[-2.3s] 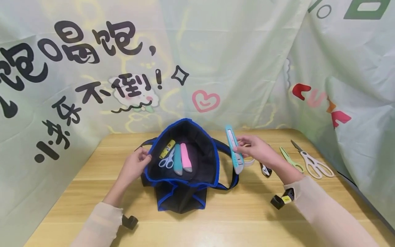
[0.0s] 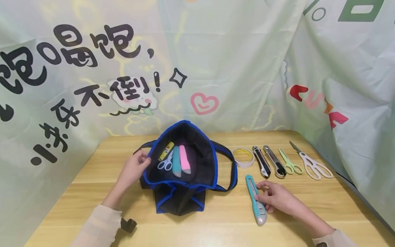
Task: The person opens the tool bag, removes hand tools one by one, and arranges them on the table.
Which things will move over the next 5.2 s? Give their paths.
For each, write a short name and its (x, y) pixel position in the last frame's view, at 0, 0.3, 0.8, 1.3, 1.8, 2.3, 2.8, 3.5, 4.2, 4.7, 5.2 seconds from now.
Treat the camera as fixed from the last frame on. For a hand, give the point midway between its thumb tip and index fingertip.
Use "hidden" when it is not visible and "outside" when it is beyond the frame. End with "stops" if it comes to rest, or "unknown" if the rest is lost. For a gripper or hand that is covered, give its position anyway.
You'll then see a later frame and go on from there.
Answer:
pink and gray utility knife: (185, 160) (185, 160) (185, 160) (185, 160) (185, 160) (185, 160) (185, 160) (184, 159) (185, 157) (186, 154) (190, 151)
right hand: (259, 195) (259, 196) (260, 192) (252, 174) (224, 157) (199, 147) (185, 145) (185, 155) (186, 158) (186, 156) (192, 149)

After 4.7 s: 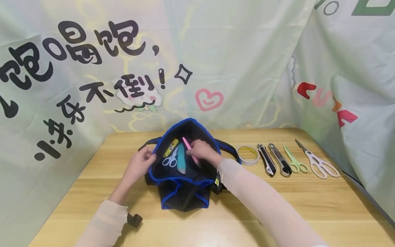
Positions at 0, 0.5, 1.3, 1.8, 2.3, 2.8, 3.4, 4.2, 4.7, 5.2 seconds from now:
pink and gray utility knife: (191, 152) (196, 148) (223, 149) (252, 158) (277, 175) (286, 190) (285, 199) (284, 203) stops
right hand: (191, 153) (197, 146) (225, 145) (253, 153) (278, 169) (285, 183) (283, 192) (284, 198) (285, 197) (286, 188)

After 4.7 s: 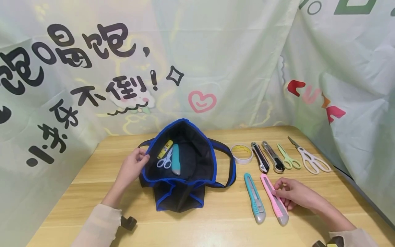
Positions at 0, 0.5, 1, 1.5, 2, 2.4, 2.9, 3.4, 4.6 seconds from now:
teal and gray utility knife: (176, 159) (176, 159) (176, 159) (176, 159) (176, 159) (176, 159) (176, 159) (178, 160) (182, 149)
right hand: (277, 194) (278, 185) (256, 168) (220, 151) (195, 141) (181, 144) (175, 151) (178, 153) (182, 144)

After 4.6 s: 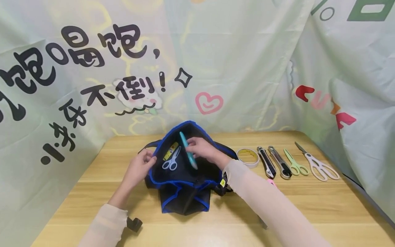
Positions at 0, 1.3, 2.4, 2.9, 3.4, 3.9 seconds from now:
teal and gray utility knife: (188, 151) (241, 152) (301, 185) (305, 196) (307, 204) (306, 205)
right hand: (189, 146) (240, 145) (300, 173) (304, 186) (305, 193) (306, 195)

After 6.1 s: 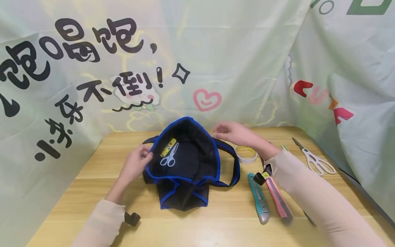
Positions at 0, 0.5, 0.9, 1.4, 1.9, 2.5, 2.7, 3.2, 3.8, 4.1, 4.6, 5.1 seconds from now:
light blue scissors: (170, 157) (170, 157) (170, 157) (170, 157) (171, 160) (178, 161) (182, 160) (184, 159) (188, 156) (190, 154) (206, 148) (246, 149)
right hand: (217, 134) (187, 134) (174, 142) (172, 154) (173, 158) (181, 158) (183, 158) (182, 158) (185, 154) (187, 150) (204, 144) (246, 144)

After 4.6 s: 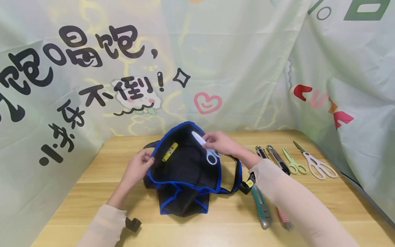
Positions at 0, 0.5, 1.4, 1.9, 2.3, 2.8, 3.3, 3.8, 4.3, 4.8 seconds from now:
light blue scissors: (207, 149) (247, 150) (303, 173) (312, 182) (318, 189) (326, 198) stops
right hand: (206, 145) (247, 145) (303, 165) unknown

